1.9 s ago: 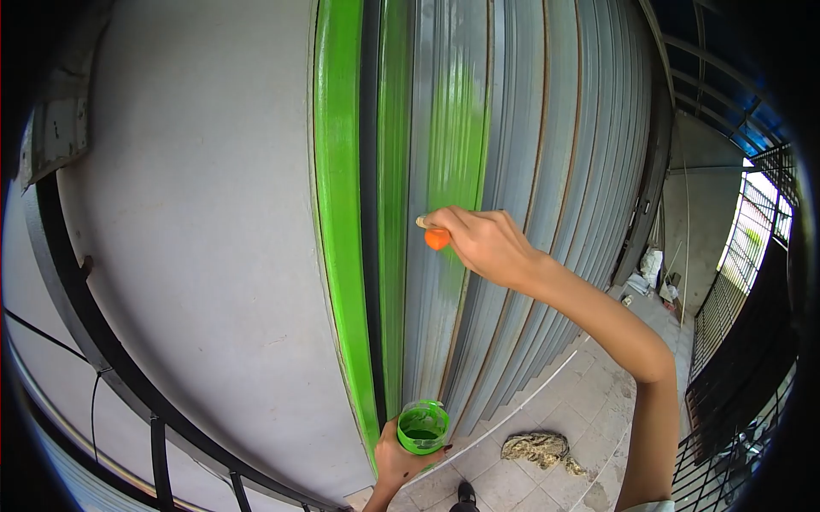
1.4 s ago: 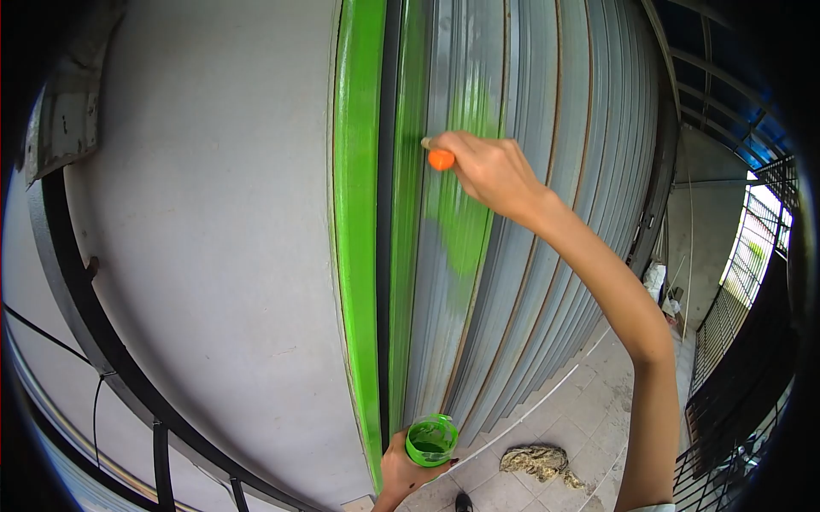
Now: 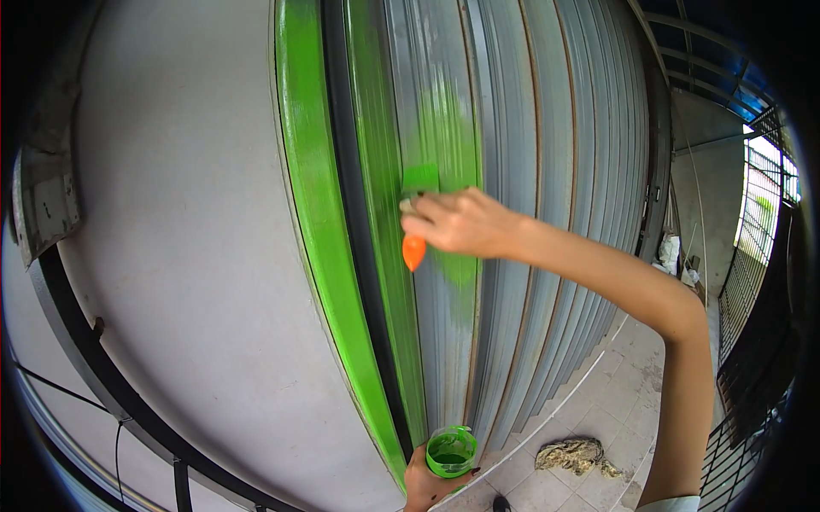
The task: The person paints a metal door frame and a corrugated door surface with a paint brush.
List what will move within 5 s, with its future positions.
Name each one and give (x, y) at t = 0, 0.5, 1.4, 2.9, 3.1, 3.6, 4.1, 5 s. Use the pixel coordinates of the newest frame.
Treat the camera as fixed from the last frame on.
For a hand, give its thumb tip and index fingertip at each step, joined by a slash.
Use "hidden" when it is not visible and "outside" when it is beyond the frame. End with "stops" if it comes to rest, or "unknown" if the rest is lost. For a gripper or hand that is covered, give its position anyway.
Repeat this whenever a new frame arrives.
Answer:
paint brush with orange-tipped handle: (416, 215) (410, 67) (427, 250) (441, 256) (443, 215) (435, 204) (427, 57) (427, 112)
right hand: (422, 214)/(420, 213) (412, 70)/(401, 62) (431, 254)/(435, 255) (434, 257)/(447, 249) (436, 211)/(447, 203) (429, 206)/(440, 197) (419, 73)/(430, 61) (418, 118)/(427, 108)

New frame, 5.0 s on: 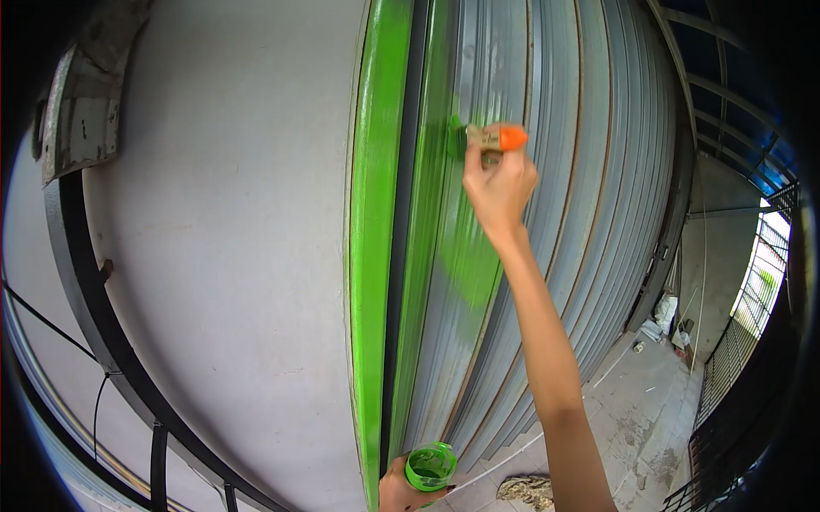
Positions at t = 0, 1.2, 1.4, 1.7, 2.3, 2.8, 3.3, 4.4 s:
paint brush with orange-tipped handle: (486, 138) (431, 352) (449, 245) (460, 294) (462, 289) (497, 210) (459, 349) (478, 286)
plastic jar of green paint: (429, 468) (428, 470) (428, 471) (432, 472) (418, 469) (411, 467) (405, 467) (405, 471)
left hand: (451, 488)/(418, 460) (445, 492)/(412, 459) (446, 493)/(413, 460) (448, 493)/(416, 462) (441, 488)/(411, 461) (435, 485)/(410, 459) (428, 483)/(406, 457) (428, 488)/(410, 462)
right hand: (475, 141)/(487, 135) (429, 353)/(433, 354) (451, 258)/(448, 257) (455, 297)/(464, 292) (455, 288)/(467, 286) (489, 215)/(500, 211) (454, 348)/(464, 343) (470, 290)/(481, 290)

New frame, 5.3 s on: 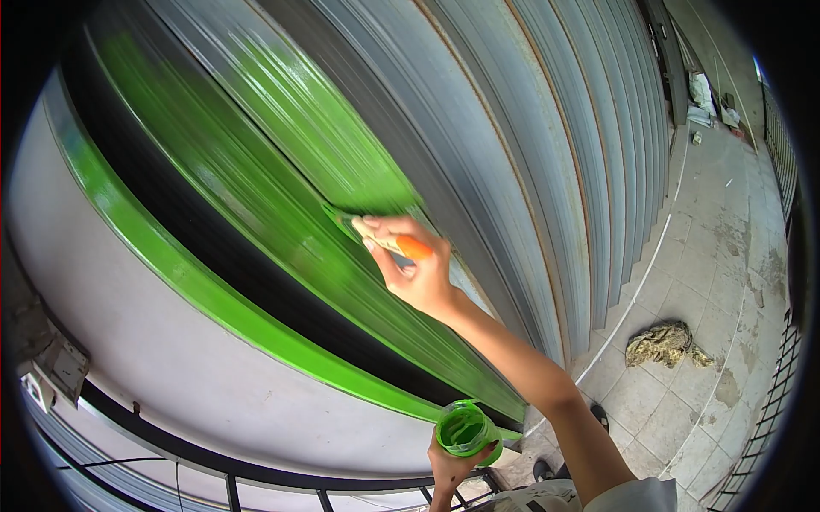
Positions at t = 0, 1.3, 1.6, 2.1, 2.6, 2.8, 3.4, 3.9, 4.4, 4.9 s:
paint brush with orange-tipped handle: (372, 233) (294, 175) (388, 264) (313, 178) (454, 324) (403, 266) (442, 302) (469, 337) (389, 249) (452, 321)
right hand: (369, 242)/(380, 236) (294, 188)/(287, 177) (385, 267)/(386, 261) (310, 192)/(307, 179) (445, 322)/(450, 313) (402, 276)/(409, 268) (438, 306)/(442, 303) (465, 339)/(471, 337) (381, 253)/(394, 251) (443, 322)/(445, 314)

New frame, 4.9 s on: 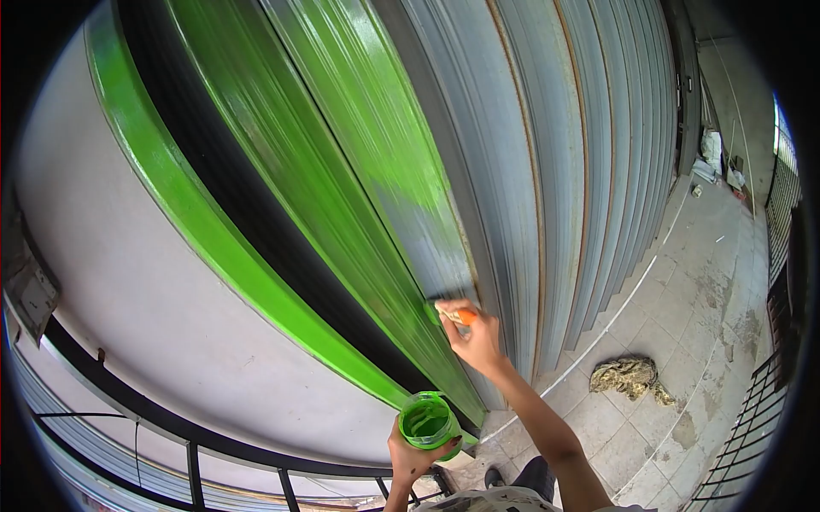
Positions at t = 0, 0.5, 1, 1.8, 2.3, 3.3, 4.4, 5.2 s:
paint brush with orange-tipped handle: (448, 312) (420, 248) (439, 306) (433, 328) (412, 427) (416, 459) (478, 376) (357, 220)
left hand: (455, 438)/(426, 410) (452, 438)/(421, 411) (454, 437)/(424, 408) (452, 438)/(418, 406) (456, 435)/(409, 397) (432, 430)/(395, 403) (454, 425)/(406, 391) (461, 443)/(413, 406)
right hand: (439, 312)/(443, 304) (410, 252)/(421, 248) (434, 308)/(435, 300) (442, 337)/(427, 330) (425, 431)/(407, 428) (435, 463)/(401, 459) (481, 373)/(490, 353) (364, 242)/(360, 243)

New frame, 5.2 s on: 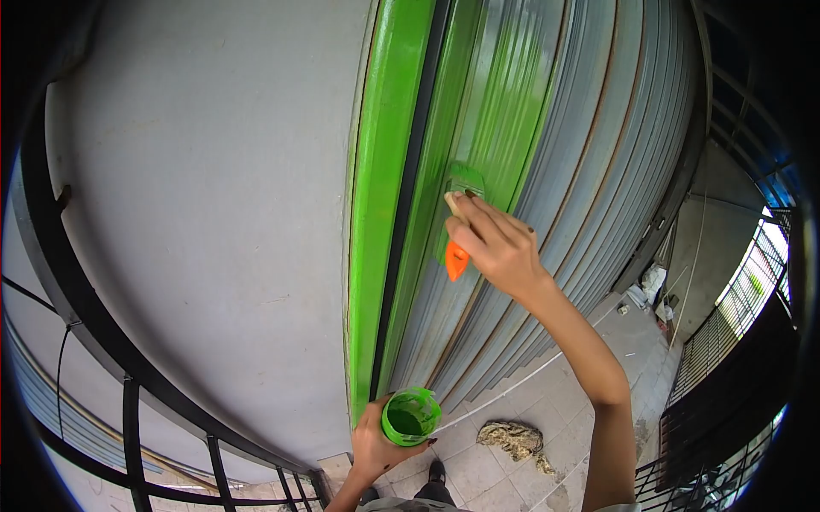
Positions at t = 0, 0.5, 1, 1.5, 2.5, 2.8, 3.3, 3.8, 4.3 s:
paint brush with orange-tipped handle: (460, 215) (451, 231) (428, 342) (447, 331) (521, 217) (453, 343) (447, 297) (496, 104) (436, 297)
right hand: (452, 235)/(453, 235) (452, 235)/(451, 235) (429, 337)/(429, 338) (445, 340)/(446, 342) (512, 234)/(513, 234) (453, 340)/(453, 340) (441, 305)/(442, 306) (508, 124)/(495, 123) (437, 294)/(436, 294)

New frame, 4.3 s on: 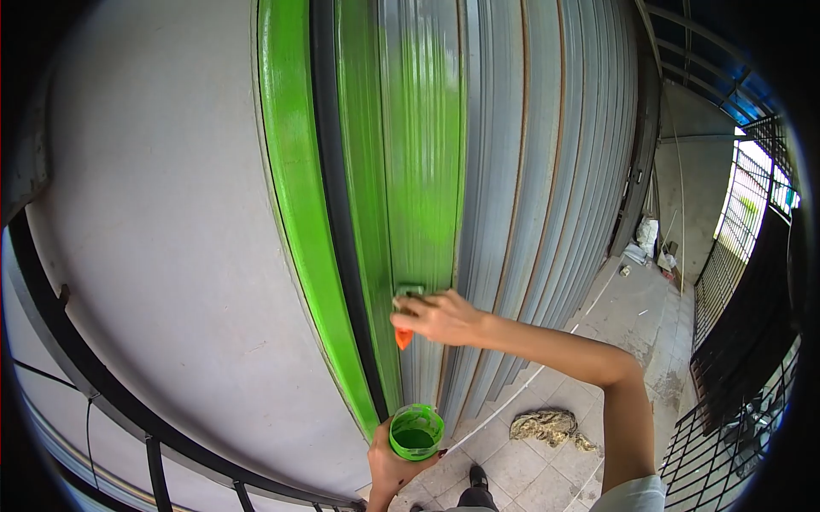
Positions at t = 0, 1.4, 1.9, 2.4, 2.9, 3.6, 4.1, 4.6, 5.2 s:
paint brush with orange-tipped handle: (406, 314) (402, 334) (408, 371) (408, 318) (441, 266) (472, 390) (528, 432) (540, 432) (604, 388)
plastic jar of green paint: (415, 433) (433, 447) (432, 445) (431, 442) (428, 439) (424, 457) (469, 495) outside (509, 435)
left hand: (440, 452)/(400, 420) (452, 467)/(413, 432) (453, 466)/(414, 430) (451, 463)/(415, 430) (449, 459)/(425, 431) (458, 472)/(416, 436) (500, 488)/(456, 488) (515, 507)/outside (522, 445)/(488, 425)
right hand: (407, 311)/(406, 311) (402, 339)/(402, 340) (406, 375)/(405, 373) (401, 325)/(409, 323) (438, 280)/(439, 281) (472, 395)/(476, 388) (534, 433)/(534, 432) (546, 429)/(545, 428) (606, 393)/(614, 371)

